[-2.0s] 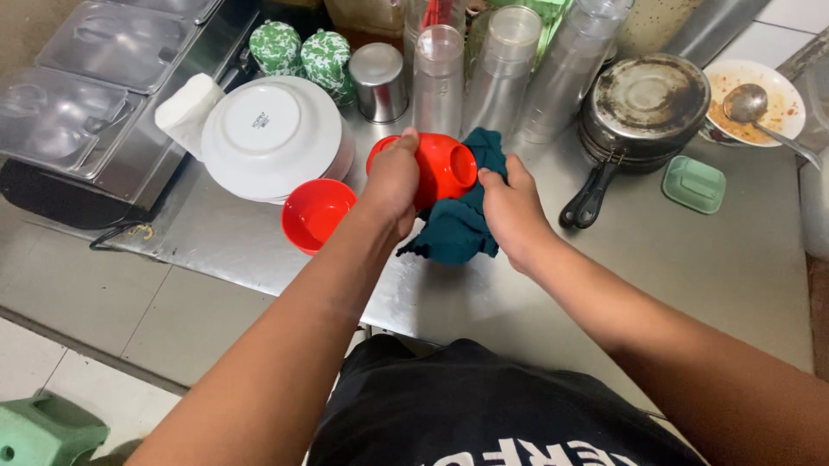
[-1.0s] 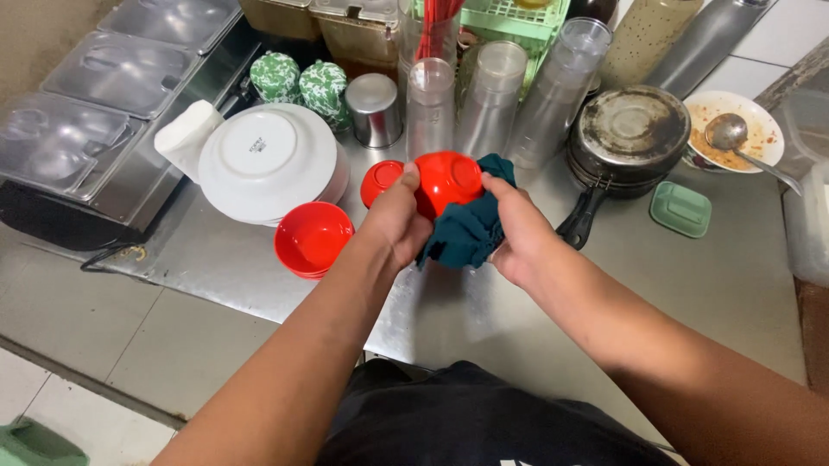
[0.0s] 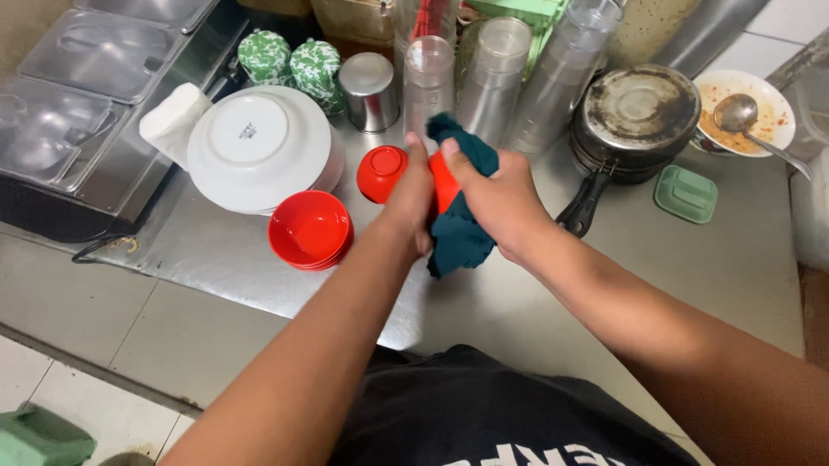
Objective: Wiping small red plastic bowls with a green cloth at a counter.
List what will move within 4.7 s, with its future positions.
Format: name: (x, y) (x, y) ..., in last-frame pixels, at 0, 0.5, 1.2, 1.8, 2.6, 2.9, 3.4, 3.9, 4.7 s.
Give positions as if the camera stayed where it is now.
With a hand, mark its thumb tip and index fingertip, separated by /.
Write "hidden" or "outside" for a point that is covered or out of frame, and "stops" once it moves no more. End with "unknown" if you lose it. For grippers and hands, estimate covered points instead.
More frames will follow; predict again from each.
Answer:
small red plastic bowl: (443, 181) (446, 194) (433, 198) (429, 210) (426, 198) (437, 205) (420, 191) (423, 193) (387, 154)
dark green cloth: (461, 217) (462, 230) (457, 227) (455, 204) (468, 227) (487, 260) (516, 211) (480, 252) (471, 224)
left hand: (417, 134)/(472, 160) (439, 151)/(463, 172) (430, 142)/(464, 163) (413, 170)/(446, 177) (409, 159)/(453, 167) (415, 168)/(456, 186) (412, 143)/(436, 173) (420, 158)/(403, 167) (383, 146)/(370, 120)
right hand: (448, 147)/(449, 175) (445, 161)/(442, 176) (432, 181)/(434, 181) (443, 212)/(469, 203) (446, 193)/(439, 204) (459, 221)/(437, 195) (501, 190)/(487, 196) (465, 212)/(476, 199) (392, 147)/(404, 150)

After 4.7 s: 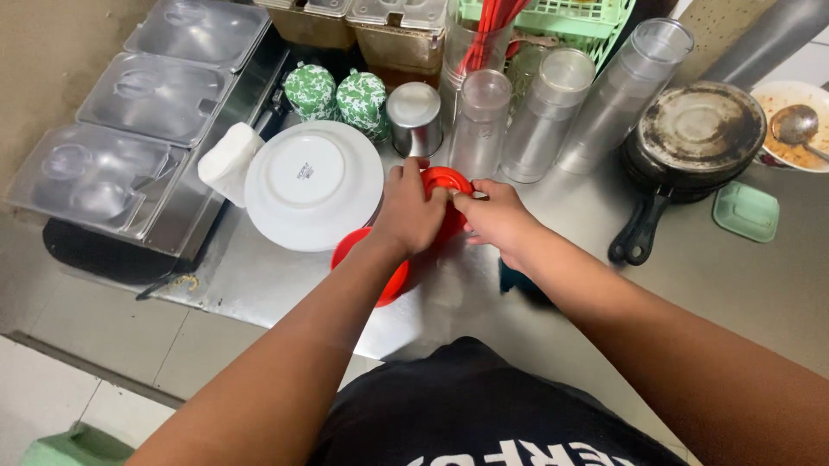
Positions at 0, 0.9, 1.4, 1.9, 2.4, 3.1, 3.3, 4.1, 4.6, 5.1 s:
small red plastic bowl: (443, 197) (436, 203) (425, 206) stops
small red plastic bowl: (363, 259) (363, 259) (363, 259) (374, 265) (369, 263) (372, 221) (411, 200) (487, 227) (488, 256) (530, 251)
dark green cloth: (521, 281) (521, 281) (521, 281) (521, 281) (521, 281) (521, 281) (521, 281) (542, 288) (585, 245) (565, 276)
left hand: (441, 191)/(423, 163) (424, 193)/(412, 166) (395, 193)/(394, 182) (348, 260)/(320, 256) (340, 294)/(329, 282) (312, 229)/(323, 243) (346, 185)/(397, 204) (463, 186)/(517, 202) (474, 218)/(507, 223) (528, 205)/(555, 223)
right hand: (454, 193)/(459, 190) (432, 194)/(441, 183) (427, 209)/(433, 213) (376, 265)/(393, 257) (395, 263)/(404, 255) (404, 214)/(410, 209) (447, 197)/(455, 189) (552, 281)/(573, 248) (602, 254)/(604, 203) (577, 208)/(562, 224)

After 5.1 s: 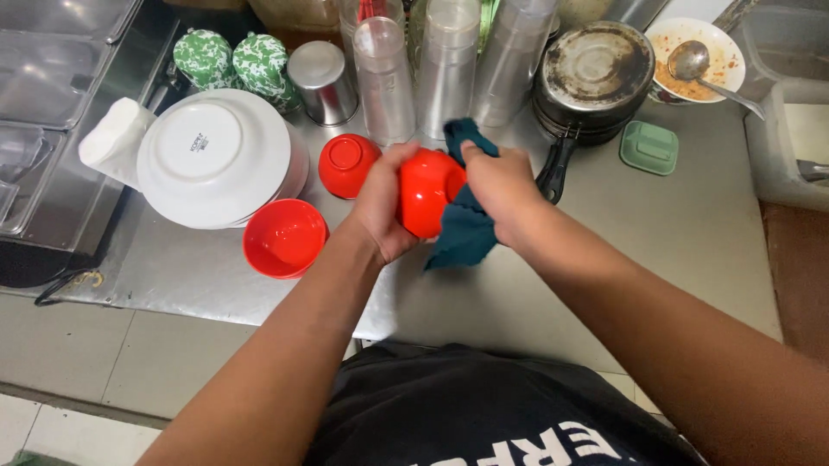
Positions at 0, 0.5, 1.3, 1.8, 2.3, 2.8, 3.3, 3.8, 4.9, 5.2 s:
small red plastic bowl: (431, 193) (438, 204) (428, 212) (425, 201) (440, 172) (445, 143) (402, 188) (387, 153) (377, 169) (370, 171)
dark green cloth: (465, 214) (476, 212) (451, 192) (474, 219) (475, 204) (490, 182) (465, 194) (416, 206) (401, 209) (416, 197)
left hand: (413, 140)/(445, 158) (395, 144)/(459, 171) (401, 153)/(443, 161) (383, 158)/(431, 163) (400, 141)/(440, 141) (404, 144)/(430, 142) (359, 131)/(394, 165) (349, 142)/(374, 142) (350, 150)/(367, 152) (343, 154)/(372, 158)
right hand: (466, 141)/(456, 161) (468, 143)/(454, 152) (440, 166)/(434, 145) (454, 164)/(449, 139) (487, 131)/(481, 135) (511, 109)/(472, 125) (435, 144)/(426, 155) (423, 142)/(403, 152) (400, 150)/(385, 158) (402, 140)/(391, 152)

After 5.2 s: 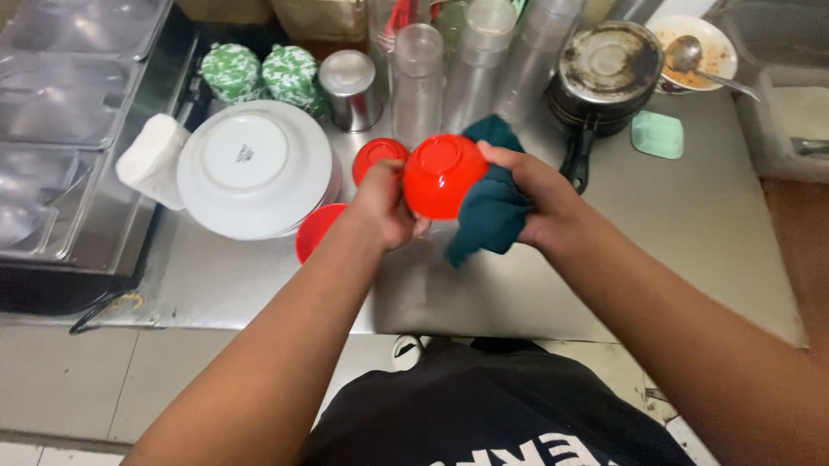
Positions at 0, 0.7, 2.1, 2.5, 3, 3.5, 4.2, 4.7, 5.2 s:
small red plastic bowl: (443, 176) (465, 198) (470, 165) (459, 141) (468, 162) (476, 185) (464, 169) (445, 170) (451, 159)
dark green cloth: (492, 201) (525, 196) (515, 188) (501, 182) (513, 183) (519, 198) (504, 185) (486, 205) (491, 198)
left hand: (405, 161)/(431, 164) (444, 161)/(464, 172) (434, 118)/(473, 148) (419, 123)/(466, 124) (434, 117)/(463, 133) (482, 120)/(476, 153) (495, 128)/(472, 139) (440, 133)/(472, 142) (444, 94)/(471, 124)
right hand: (489, 144)/(470, 157) (484, 144)/(462, 165) (490, 121)/(471, 138) (486, 120)/(481, 135) (488, 116)/(474, 132) (491, 134)/(480, 155) (481, 118)/(465, 146) (477, 145)/(473, 147) (480, 142)/(458, 140)

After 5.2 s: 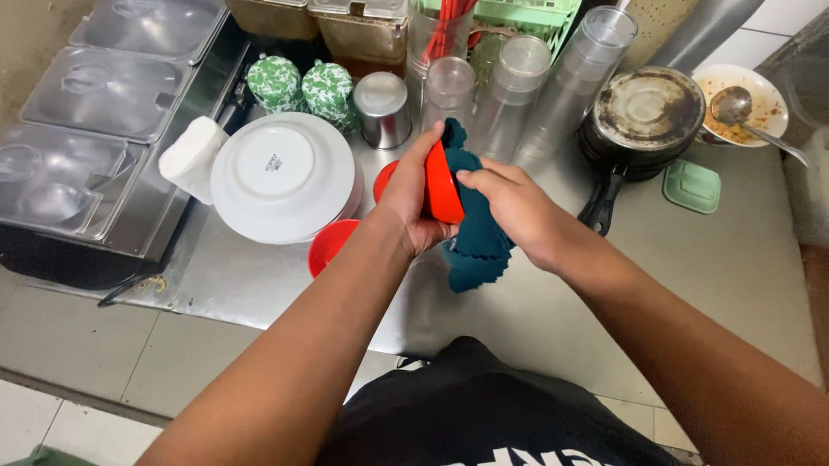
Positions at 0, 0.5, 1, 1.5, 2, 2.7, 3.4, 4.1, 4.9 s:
small red plastic bowl: (442, 184) (432, 179) (436, 187) (433, 183) (439, 177) (453, 193) (460, 236) (465, 228) (453, 226)
dark green cloth: (477, 227) (457, 215) (464, 233) (460, 231) (463, 219) (487, 220) (485, 189) (502, 246) (484, 179)
left hand: (437, 122)/(464, 151) (432, 126)/(449, 152) (443, 134)/(469, 159) (438, 134)/(461, 156) (440, 140)/(463, 157) (447, 141)/(487, 162) (444, 185)/(451, 202) (438, 183)/(457, 201) (443, 170)/(456, 200)
right hand: (468, 171)/(450, 167) (442, 179)/(434, 196) (449, 170)/(433, 187) (448, 185)/(434, 181) (462, 152)/(452, 154) (448, 196)/(455, 187) (466, 186)/(480, 152) (498, 193)/(503, 190) (475, 185)/(492, 154)

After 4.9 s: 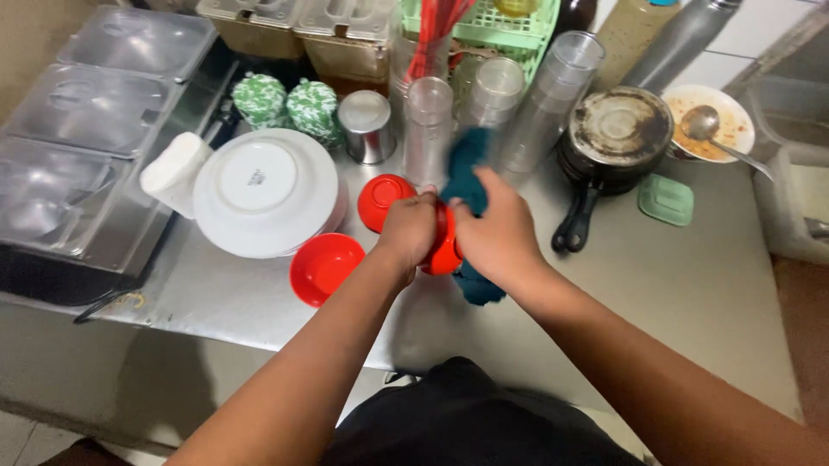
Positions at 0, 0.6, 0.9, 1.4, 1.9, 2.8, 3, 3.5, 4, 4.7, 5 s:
small red plastic bowl: (442, 241) (447, 251) (445, 209) (464, 183) (452, 251) (446, 239) (447, 222) (445, 211) (434, 206) (440, 243) (443, 215)
dark green cloth: (469, 194) (448, 194) (465, 255) (486, 233) (516, 259) (501, 243) (465, 189) (476, 240) (463, 248) (431, 173) (467, 260)
left hand: (431, 186)/(445, 215) (429, 193)/(451, 203) (425, 165)/(435, 196) (432, 167)/(452, 175) (462, 191)/(478, 220) (434, 186)/(455, 199) (421, 184)/(447, 189) (407, 173)/(430, 182) (392, 170)/(415, 178) (417, 179)/(439, 190) (405, 173)/(431, 184)
right hand: (460, 200)/(475, 170) (441, 201)/(441, 187) (480, 200)/(467, 203) (496, 162)/(465, 172) (466, 219)/(462, 212) (461, 209)/(456, 205) (456, 192)/(457, 178) (468, 181)/(462, 190) (464, 190)/(459, 205) (429, 190)/(445, 171) (474, 184)/(475, 203)

